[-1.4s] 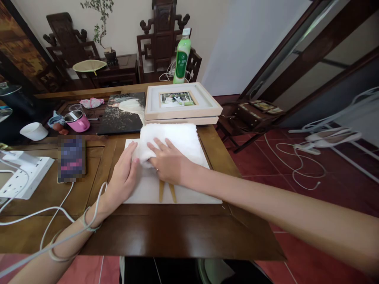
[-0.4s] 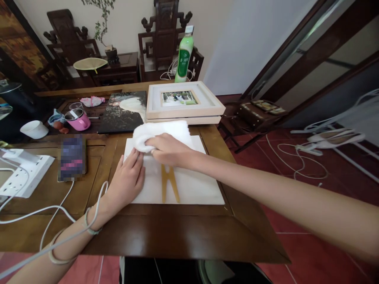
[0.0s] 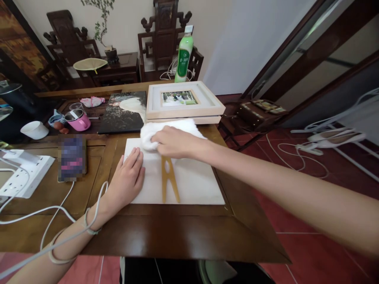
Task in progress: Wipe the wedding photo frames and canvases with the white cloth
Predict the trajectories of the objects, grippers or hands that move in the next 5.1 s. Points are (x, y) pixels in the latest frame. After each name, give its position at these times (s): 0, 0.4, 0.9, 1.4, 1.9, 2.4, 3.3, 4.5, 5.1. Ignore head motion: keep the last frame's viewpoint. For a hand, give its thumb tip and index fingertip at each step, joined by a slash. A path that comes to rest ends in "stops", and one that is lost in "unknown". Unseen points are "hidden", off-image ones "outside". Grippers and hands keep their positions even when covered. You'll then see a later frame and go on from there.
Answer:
white folded cloth: (172, 135) (211, 153) (212, 171) (204, 153) (214, 176) (203, 161) (193, 155) (183, 180) (179, 145)
right hand: (163, 147)/(158, 153) (207, 172)/(196, 175) (215, 202)/(203, 205) (197, 178)/(187, 178) (213, 208)/(198, 208) (191, 185)/(183, 183) (185, 180)/(176, 178) (168, 216)/(167, 209) (167, 166)/(160, 166)

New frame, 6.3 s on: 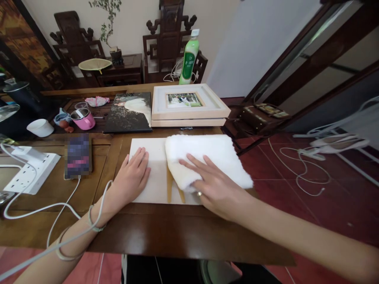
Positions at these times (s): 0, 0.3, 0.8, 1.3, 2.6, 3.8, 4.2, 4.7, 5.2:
white folded cloth: (204, 162) (217, 207) (205, 155) (210, 186) (193, 158) (197, 187) (194, 168) (196, 189) (195, 168)
right hand: (203, 188)/(192, 193) (214, 244)/(207, 250) (205, 179)/(192, 183) (216, 218)/(203, 223) (187, 184)/(178, 185) (190, 217)/(191, 222) (191, 198)/(185, 200) (189, 218)/(192, 225) (192, 199)/(186, 201)

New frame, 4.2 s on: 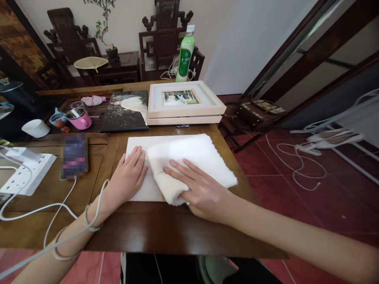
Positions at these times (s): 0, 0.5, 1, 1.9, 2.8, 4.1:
white folded cloth: (189, 166) (191, 186) (190, 166) (190, 148) (194, 162) (190, 172)
right hand: (186, 195)/(181, 197) (184, 215)/(187, 221) (188, 196)/(181, 198) (190, 174)/(180, 176) (195, 190)/(186, 192) (184, 207)/(181, 206)

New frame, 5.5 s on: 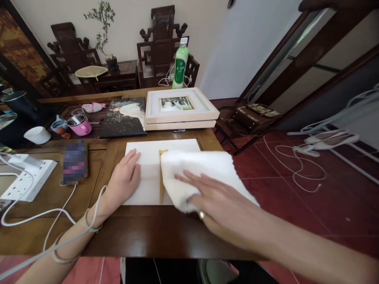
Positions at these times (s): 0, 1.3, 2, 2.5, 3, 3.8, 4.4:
white folded cloth: (204, 180) (203, 163) (228, 153) (274, 136) (248, 160) (213, 193) (213, 193)
white-backed wedding couple photo panel: (166, 171) (166, 171) (184, 154) (207, 173) (141, 153) (115, 104) (112, 96)
dark canvas of bride in white gown: (124, 117) (124, 117) (124, 117) (124, 117) (124, 117) (124, 117) (116, 131)
left hand: (139, 165)/(142, 155) (109, 142)/(118, 141) unknown
right hand: (205, 208)/(185, 206) (214, 194)/(200, 202) (237, 194)/(221, 190) (241, 148)/(227, 143) unknown

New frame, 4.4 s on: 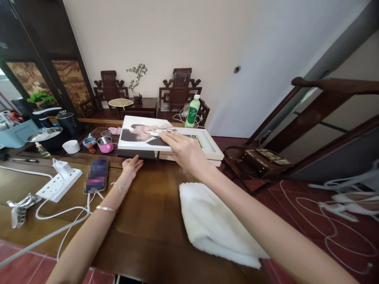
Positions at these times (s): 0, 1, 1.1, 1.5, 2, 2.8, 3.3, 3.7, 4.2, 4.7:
white folded cloth: (216, 226) (216, 226) (216, 226) (216, 226) (216, 226) (216, 226) (217, 215) (240, 195) (202, 195) (200, 183)
white-backed wedding couple photo panel: (147, 133) (135, 140) (136, 141) (141, 144) stops
dark canvas of bride in white gown: (137, 154) hidden hidden hidden (132, 203) (130, 202) (136, 207) (145, 221) (162, 226) (164, 206)
right hand: (177, 144)/(159, 134) (146, 150)/(140, 143) (144, 151)/(140, 144) (144, 156)/(144, 148) (145, 156)/(145, 150) (160, 151)/(153, 150) (215, 241)/(199, 212) (255, 220)/(254, 196) (211, 214)/(192, 212) (197, 204)/(184, 197)

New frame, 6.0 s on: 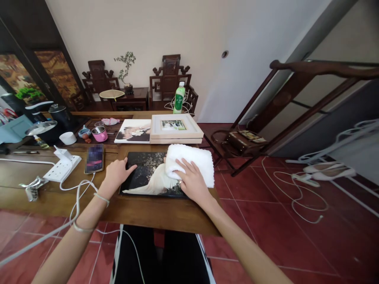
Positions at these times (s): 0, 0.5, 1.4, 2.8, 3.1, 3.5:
left hand: (136, 166)/(128, 161) (137, 176)/(136, 165) (138, 173)/(136, 163) stops
right hand: (183, 180)/(172, 173) (184, 181)/(173, 176) (188, 184)/(174, 180) (195, 185)/(181, 182) (190, 178)/(175, 173) (196, 183)/(182, 178)

